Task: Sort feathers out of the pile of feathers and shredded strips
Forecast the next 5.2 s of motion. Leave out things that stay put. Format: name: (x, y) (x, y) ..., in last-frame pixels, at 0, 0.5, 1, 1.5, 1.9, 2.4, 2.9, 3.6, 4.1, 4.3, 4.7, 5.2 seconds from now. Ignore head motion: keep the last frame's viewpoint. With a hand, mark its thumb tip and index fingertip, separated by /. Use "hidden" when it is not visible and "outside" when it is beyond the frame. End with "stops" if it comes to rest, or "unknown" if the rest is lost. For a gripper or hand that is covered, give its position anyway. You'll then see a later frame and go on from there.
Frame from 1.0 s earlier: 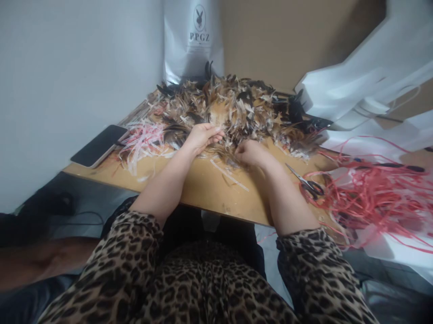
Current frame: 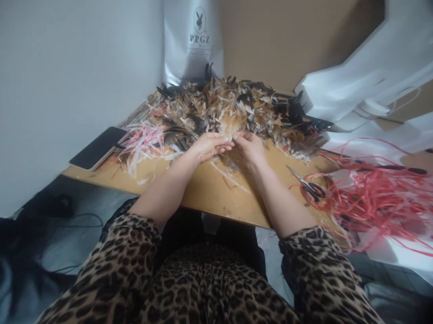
bunch of golden-brown feathers: (231, 125) (230, 125) (224, 118) (225, 122) (225, 122) (223, 116) (231, 121) (233, 125) (234, 125) (221, 118) stops
left hand: (231, 139)/(231, 141) (229, 140)/(228, 142) (227, 133)/(226, 136) (224, 137)/(227, 138) (225, 138)/(226, 138) (226, 132)/(226, 135) (231, 136)/(230, 139) (232, 141)/(231, 144) (233, 141)/(231, 145) (228, 132)/(226, 137) (225, 130)/(224, 135) (226, 134)/(225, 136)
right hand: (232, 135)/(235, 136) (231, 135)/(234, 135) (237, 132)/(238, 135) (236, 140)/(232, 140) (236, 142)/(231, 141) (241, 131)/(242, 134) (233, 134)/(236, 137) (232, 136)/(234, 138) (233, 135)/(235, 138) (234, 145)/(235, 146) (239, 160)/(238, 162) (238, 145)/(241, 146)

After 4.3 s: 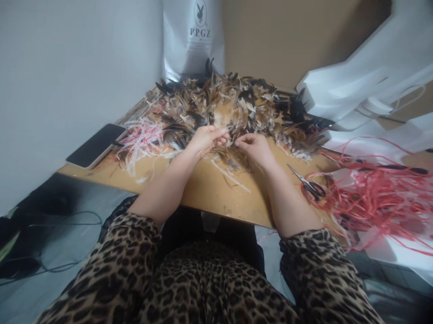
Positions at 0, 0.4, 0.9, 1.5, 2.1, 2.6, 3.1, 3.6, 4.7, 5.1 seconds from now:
bunch of golden-brown feathers: (223, 115) (220, 114) (222, 117) (231, 122) (234, 125) (231, 122) (225, 118) (226, 120) (231, 125) (228, 120)
left hand: (229, 130)/(227, 135) (226, 128)/(225, 133) (228, 132)/(227, 134) (232, 138)/(232, 140) (234, 141)/(233, 145) (231, 137)/(231, 141) (229, 132)/(228, 136) (231, 135)/(231, 137) (232, 140)/(233, 143) (230, 136)/(229, 140)
right hand: (236, 143)/(236, 144) (240, 159)/(239, 161) (240, 144)/(242, 144) (233, 135)/(235, 135) (233, 136)/(237, 139) (234, 138)/(236, 140) (233, 160)/(236, 160) (243, 133)/(248, 135) stops

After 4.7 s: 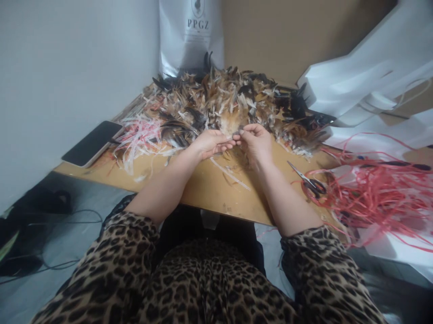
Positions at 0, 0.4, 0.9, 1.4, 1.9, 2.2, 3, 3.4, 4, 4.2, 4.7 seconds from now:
bunch of golden-brown feathers: (231, 121) (227, 117) (219, 112) (218, 111) (230, 119) (231, 120) (234, 119) (235, 118) (242, 123) (243, 122) (228, 112)
left hand: (231, 137)/(233, 140) (229, 133)/(228, 136) (223, 127)/(223, 128) (223, 127)/(223, 128) (231, 134)/(230, 136) (231, 135)/(231, 138) (234, 137)/(234, 140) (233, 140)/(234, 142) (235, 145)/(238, 146) (236, 144)/(238, 146) (229, 128)/(228, 132)
right hand: (238, 130)/(245, 129) (240, 129)/(247, 129) (234, 140)/(234, 142) (230, 138)/(232, 140) (234, 128)/(239, 132) (233, 128)/(237, 131) (233, 130)/(237, 134) (231, 133)/(234, 134) (233, 137)/(235, 140) (234, 137)/(237, 140) (233, 136)/(234, 137)

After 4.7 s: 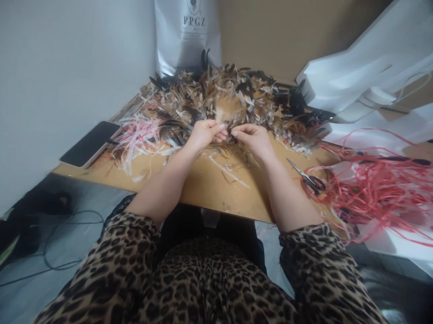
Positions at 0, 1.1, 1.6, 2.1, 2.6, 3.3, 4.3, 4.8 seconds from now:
bunch of golden-brown feathers: (226, 110) (217, 107) (234, 107) (224, 106) (226, 116) (227, 108) (234, 120) (236, 121)
left hand: (227, 126)/(226, 131) (223, 120)/(222, 124) (225, 123)/(226, 129) (226, 122)/(226, 126) (227, 129)/(227, 132) (228, 122)/(228, 126) (232, 134)/(232, 138) (233, 136)/(234, 139)
right hand: (231, 134)/(232, 135) (240, 144)/(235, 140) (229, 150)/(226, 153) (235, 140)/(235, 140) (240, 132)/(234, 133) (238, 123)/(238, 130) (232, 130)/(236, 133) (232, 131)/(238, 133)

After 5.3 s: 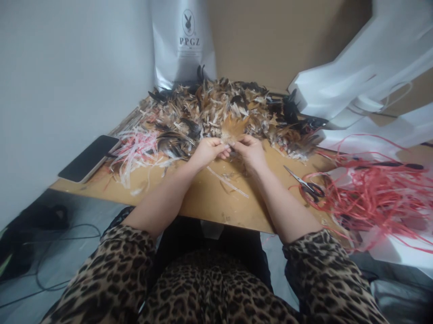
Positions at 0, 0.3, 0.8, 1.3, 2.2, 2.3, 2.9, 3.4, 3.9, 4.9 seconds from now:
bunch of golden-brown feathers: (233, 131) (219, 120) (212, 117) (211, 117) (227, 128) (227, 129) (225, 127) (222, 125) (226, 130) (223, 130)
brown feather with fluffy white base: hidden hidden hidden hidden (233, 143) (233, 143) (231, 140) (237, 134) hidden hidden
left hand: (231, 146)/(229, 150) (225, 134)/(224, 138) (217, 130)/(219, 132) (217, 130)/(217, 132) (225, 144)/(227, 145) (225, 145)/(227, 146) (225, 142)/(226, 143) (224, 139)/(224, 139) (227, 141)/(226, 144) (225, 140)/(224, 143)
right hand: (229, 142)/(233, 143) (233, 141)/(233, 140) (227, 159)/(225, 160) (243, 140)/(239, 140) (241, 139)/(241, 136) (242, 138)/(241, 135) (228, 144)/(233, 151) (234, 141)/(238, 142) (230, 137)/(234, 140) (233, 136)/(239, 143)

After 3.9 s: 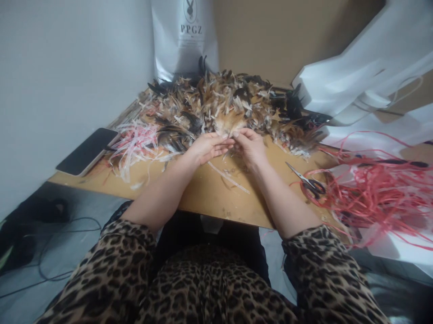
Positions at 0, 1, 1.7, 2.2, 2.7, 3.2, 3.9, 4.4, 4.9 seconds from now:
bunch of golden-brown feathers: (229, 123) (226, 123) (228, 124) (218, 121) (219, 121) (226, 124) (227, 122) (231, 125) (235, 121)
right hand: (233, 131)/(236, 135) (236, 130)/(242, 138) (231, 134)/(234, 136) (223, 144)/(225, 143) (228, 140)/(230, 142) (238, 130)/(241, 134) (230, 135)/(234, 136) (231, 134)/(236, 139) (232, 134)/(236, 133)

